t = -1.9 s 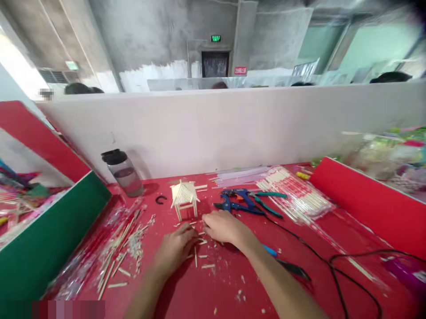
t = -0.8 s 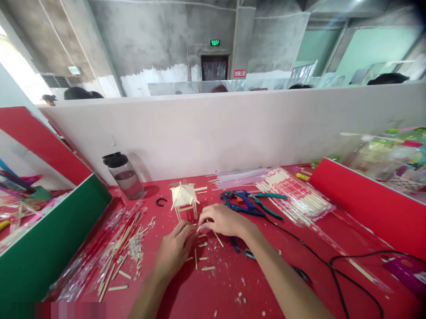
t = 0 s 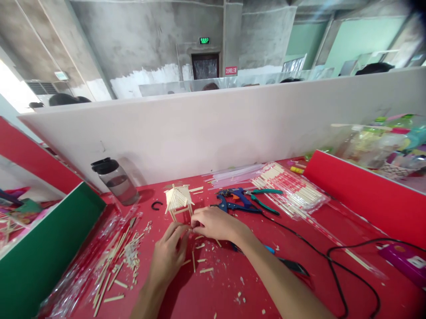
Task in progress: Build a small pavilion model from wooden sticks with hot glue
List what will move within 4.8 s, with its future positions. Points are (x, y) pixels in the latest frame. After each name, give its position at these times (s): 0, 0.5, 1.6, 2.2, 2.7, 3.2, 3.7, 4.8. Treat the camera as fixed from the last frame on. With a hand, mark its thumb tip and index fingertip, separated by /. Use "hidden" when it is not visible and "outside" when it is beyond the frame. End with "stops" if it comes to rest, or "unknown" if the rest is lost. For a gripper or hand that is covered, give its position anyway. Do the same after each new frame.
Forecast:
short wooden stick piece: (190, 228) (192, 228) (205, 239) (198, 234) (192, 230) (192, 228) (191, 227) (184, 230)
left hand: (187, 234)/(192, 230) (188, 234)/(193, 232) (192, 243)/(204, 239) (190, 242)/(196, 240) (189, 233)/(192, 232) (185, 231)/(188, 230) (185, 230)/(188, 229) (183, 232)/(188, 232)
right hand: (195, 230)/(193, 230) (194, 232)/(194, 231) (214, 242)/(216, 245) (213, 237)/(210, 237) (198, 228)/(196, 229) (194, 229)/(195, 229) (198, 223)/(195, 227) unknown

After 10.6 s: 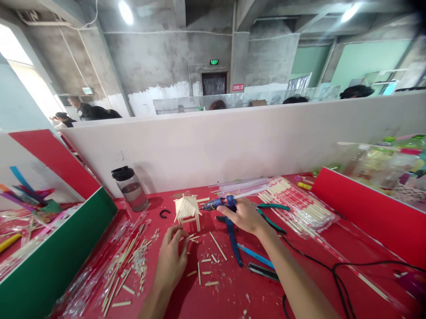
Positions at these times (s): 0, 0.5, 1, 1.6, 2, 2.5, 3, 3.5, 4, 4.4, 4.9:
short wooden stick piece: (190, 237) (191, 237) (190, 236) (190, 237) (190, 236) (181, 228) (180, 226) stops

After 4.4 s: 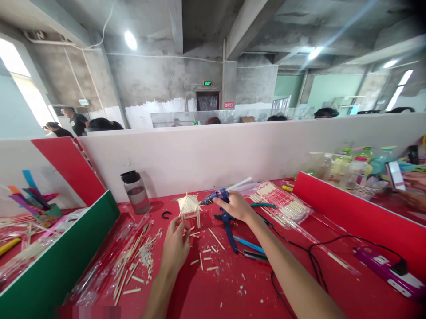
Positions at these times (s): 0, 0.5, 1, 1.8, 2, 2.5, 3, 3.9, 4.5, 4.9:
blue hot glue gun: (220, 195) (220, 195) (220, 196) (219, 194) (221, 195) (232, 188) (231, 199) (233, 206) stops
short wooden stick piece: (184, 220) (184, 220) (183, 220) (183, 219) (183, 220) (182, 219) (183, 220) (199, 227) (198, 210) (202, 202)
left hand: (187, 230)/(189, 230) (187, 230)/(189, 229) (187, 230)/(189, 230) (186, 230)/(190, 229) (186, 230)/(189, 230) (186, 230)/(189, 230) (186, 230)/(189, 230) (195, 228)/(199, 228) (196, 209)/(199, 210) (187, 196)/(185, 189)
right hand: (214, 198)/(218, 204) (214, 198)/(219, 203) (214, 199)/(217, 203) (214, 196)/(218, 205) (216, 199)/(218, 203) (230, 199)/(232, 198) (233, 207)/(234, 206) (203, 228)/(200, 227) (202, 209)/(199, 209) (206, 202)/(205, 203)

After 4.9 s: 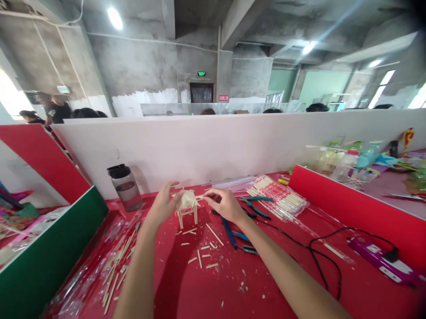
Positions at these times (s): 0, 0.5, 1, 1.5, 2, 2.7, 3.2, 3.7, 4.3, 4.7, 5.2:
left hand: (183, 191)/(181, 183) (187, 199)/(186, 191) (188, 200)/(185, 191) (188, 199)/(186, 191) (187, 199)/(187, 191) (186, 199)/(182, 191) stops

